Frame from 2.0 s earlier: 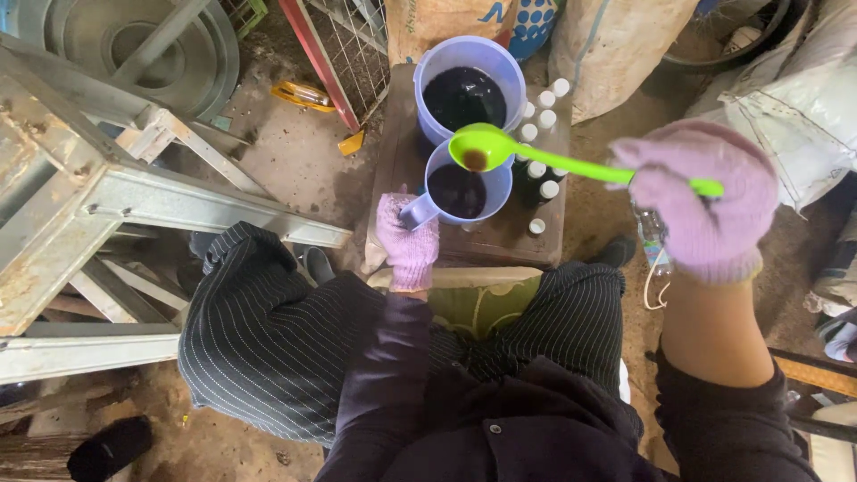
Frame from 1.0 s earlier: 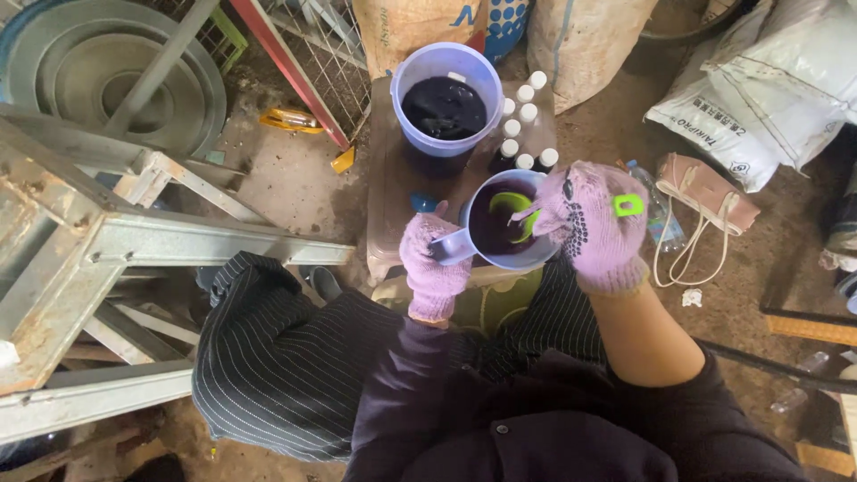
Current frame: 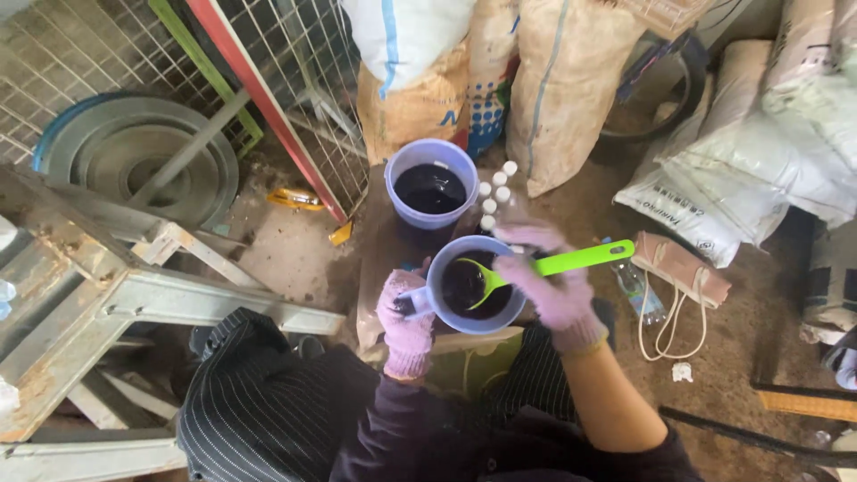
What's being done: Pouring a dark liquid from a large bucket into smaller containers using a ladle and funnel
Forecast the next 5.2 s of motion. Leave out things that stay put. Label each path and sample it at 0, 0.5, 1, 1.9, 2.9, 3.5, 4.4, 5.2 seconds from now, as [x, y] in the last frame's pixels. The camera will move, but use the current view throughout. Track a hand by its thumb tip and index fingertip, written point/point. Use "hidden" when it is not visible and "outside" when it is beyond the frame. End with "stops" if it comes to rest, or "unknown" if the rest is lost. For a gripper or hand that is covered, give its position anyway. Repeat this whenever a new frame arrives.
green plastic ladle: [542, 266] [565, 264] [566, 271] [531, 263] [608, 292] [566, 295] [521, 302] [551, 297]
small blue measuring jug: [474, 285] [499, 281] [502, 294] [474, 286] [526, 302] [483, 313] [502, 347] [486, 320]
left hand: [428, 280]/[425, 283] [454, 271]/[445, 257] [460, 284]/[452, 272] [432, 286]/[421, 288] [495, 294]/[512, 218] [459, 321]/[453, 239] [503, 386]/[500, 305] [495, 367]/[480, 296]
right hand: [501, 250]/[515, 223] [539, 259]/[559, 245] [528, 282]/[540, 257] [514, 265]/[512, 243] [564, 279]/[552, 238] [526, 273]/[533, 239] [629, 303]/[615, 278] [624, 252]/[594, 256]

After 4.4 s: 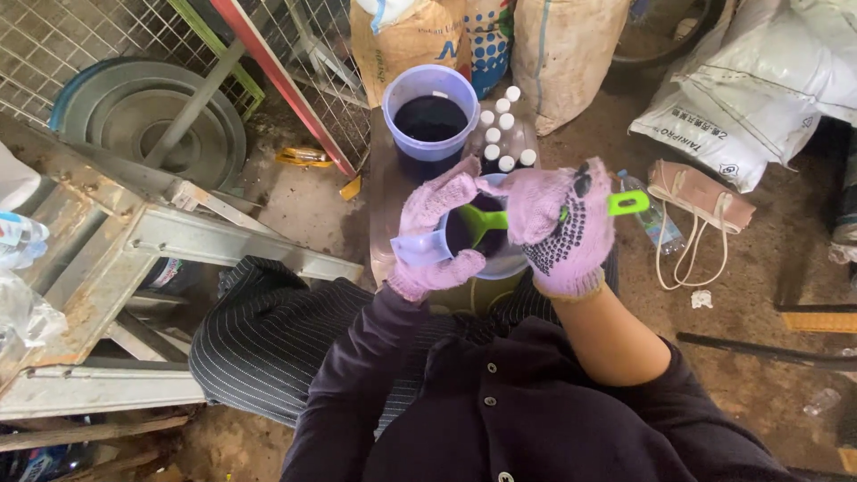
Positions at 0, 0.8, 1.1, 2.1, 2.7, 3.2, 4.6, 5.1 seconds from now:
green plastic ladle: [516, 218] [533, 193] [540, 185] [501, 198] [526, 192] [553, 158] [513, 196] [511, 195]
small blue measuring jug: [479, 230] [463, 207] [465, 204] [463, 203] [450, 197] [453, 195] [473, 199] [478, 202]
left hand: [480, 263]/[477, 193] [473, 248]/[458, 188] [476, 236]/[458, 174] [470, 236]/[452, 167] [473, 225]/[448, 157] [440, 198]/[417, 151] [466, 225]/[440, 161] [467, 229]/[445, 160]
right hand: [622, 207]/[607, 183] [601, 137]/[574, 147] [594, 144]/[584, 138] [565, 251]/[536, 254] [607, 146]/[568, 175] [688, 97]/[626, 132] [671, 182]/[561, 229] [620, 185]/[536, 235]

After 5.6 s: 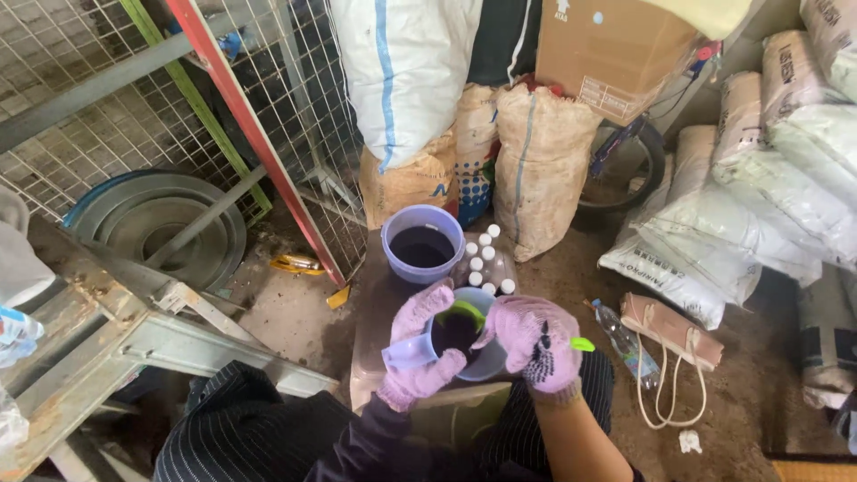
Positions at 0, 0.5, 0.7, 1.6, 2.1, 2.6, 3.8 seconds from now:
green plastic ladle: [487, 323] [489, 328] [489, 323] [494, 318] [510, 329] [506, 324] [534, 319]
small blue measuring jug: [463, 335] [465, 327] [469, 334] [475, 331] [468, 343] [477, 345] [474, 329]
left hand: [456, 362]/[444, 294] [459, 350]/[444, 291] [466, 352]/[453, 296] [473, 346]/[463, 292] [477, 337]/[481, 293] [469, 347]/[475, 306] [460, 342]/[448, 293]
right hand: [561, 337]/[514, 370] [556, 323]/[522, 360] [549, 321]/[522, 353] [507, 325]/[516, 343] [481, 320]/[503, 346] [499, 327]/[513, 354] [513, 326]/[529, 333]

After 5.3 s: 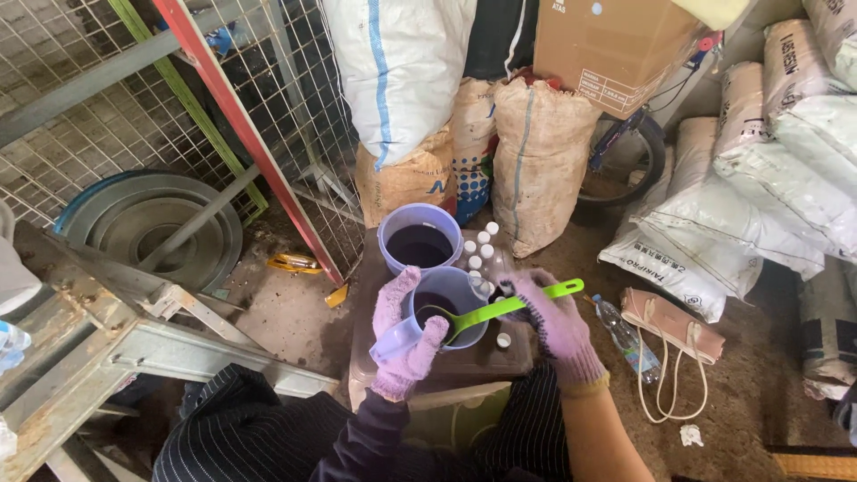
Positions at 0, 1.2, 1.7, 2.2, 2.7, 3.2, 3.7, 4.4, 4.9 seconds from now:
green plastic ladle: [498, 308] [528, 293] [569, 289] [576, 274] [603, 266] [535, 330] [487, 321] [482, 317] [497, 320]
small blue measuring jug: [443, 309] [431, 294] [438, 302] [444, 304] [444, 307] [445, 314] [429, 312] [418, 319] [426, 311]
left hand: [443, 321]/[412, 278] [426, 299]/[405, 264] [427, 306]/[407, 267] [431, 313]/[412, 272] [436, 312]/[414, 275] [438, 335]/[412, 283] [436, 344]/[412, 293] [447, 338]/[421, 289] [437, 328]/[408, 277]
right hand: [514, 275]/[515, 269] [562, 262]/[563, 269] [568, 277]/[625, 264] [638, 268]/[631, 258] [689, 296]/[656, 278] [605, 322]/[589, 318] [527, 314]/[532, 315] [504, 298]/[513, 291] [532, 291]/[536, 292]

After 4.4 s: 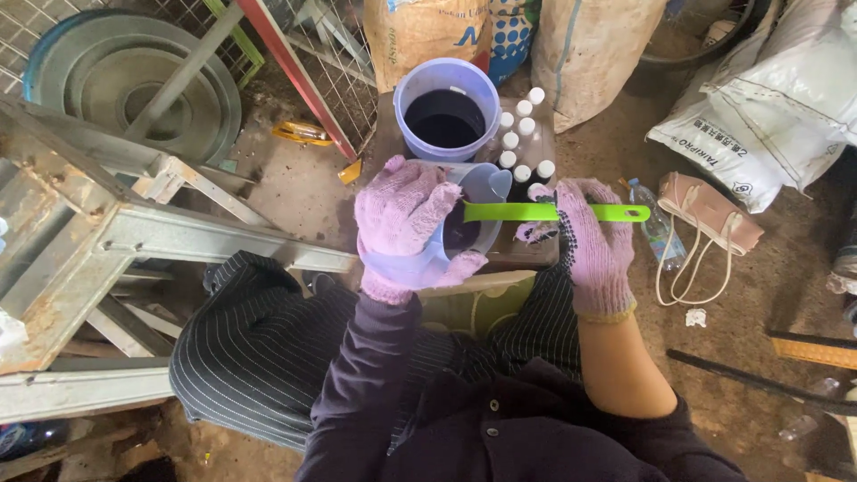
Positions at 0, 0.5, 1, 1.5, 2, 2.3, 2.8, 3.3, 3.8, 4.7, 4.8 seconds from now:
green plastic ladle: [529, 212] [549, 216] [611, 224] [630, 218] [633, 199] [629, 205] [556, 238] [542, 230] [570, 222] [646, 208] [646, 204]
small blue measuring jug: [458, 218] [468, 208] [480, 211] [485, 225] [482, 217] [480, 220] [473, 228] [468, 229] [471, 216] [481, 218] [481, 218]
left hand: [493, 242]/[464, 180] [481, 231]/[446, 162] [458, 219]/[443, 159] [457, 225]/[449, 164] [457, 224]/[446, 164] [460, 231]/[442, 167] [475, 262]/[449, 184] [487, 265]/[463, 204] [460, 239]/[424, 169] [454, 223]/[442, 170] [454, 223]/[441, 170]
right hand: [562, 189]/[573, 180] [602, 183]/[605, 183] [697, 202]/[714, 208] [739, 222]/[722, 225] [768, 259]/[738, 235] [758, 260]/[735, 244] [576, 225]/[580, 209] [560, 203]/[557, 213] [654, 195]/[638, 198] [769, 249]/[755, 254] [773, 260]/[768, 255]

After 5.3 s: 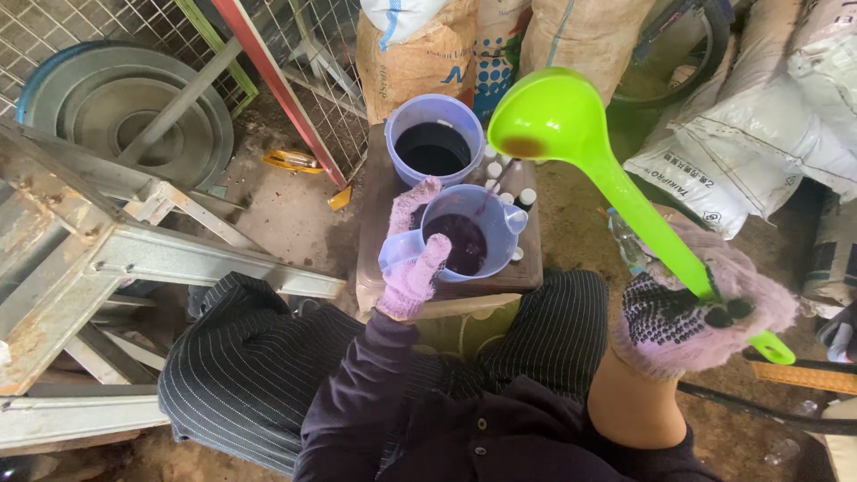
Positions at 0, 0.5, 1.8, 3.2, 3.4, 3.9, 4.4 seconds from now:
green plastic ladle: [635, 212] [591, 250] [520, 236] [602, 234] [568, 242] [570, 260] [577, 258]
small blue measuring jug: [466, 233] [463, 237] [448, 234] [466, 238] [468, 245] [519, 285] [538, 281]
left hand: [442, 240]/[428, 189] [447, 255]/[424, 191] [466, 256]/[431, 206] [448, 242]/[432, 201] [463, 252]/[448, 210] [513, 286]/[504, 246] [530, 278]/[516, 249]
right hand: [737, 285]/[725, 305] [651, 234]/[640, 232] [556, 207]/[553, 207] [688, 255]/[669, 265] [580, 235]/[587, 226] [523, 279]/[525, 249] [545, 275]/[542, 265]

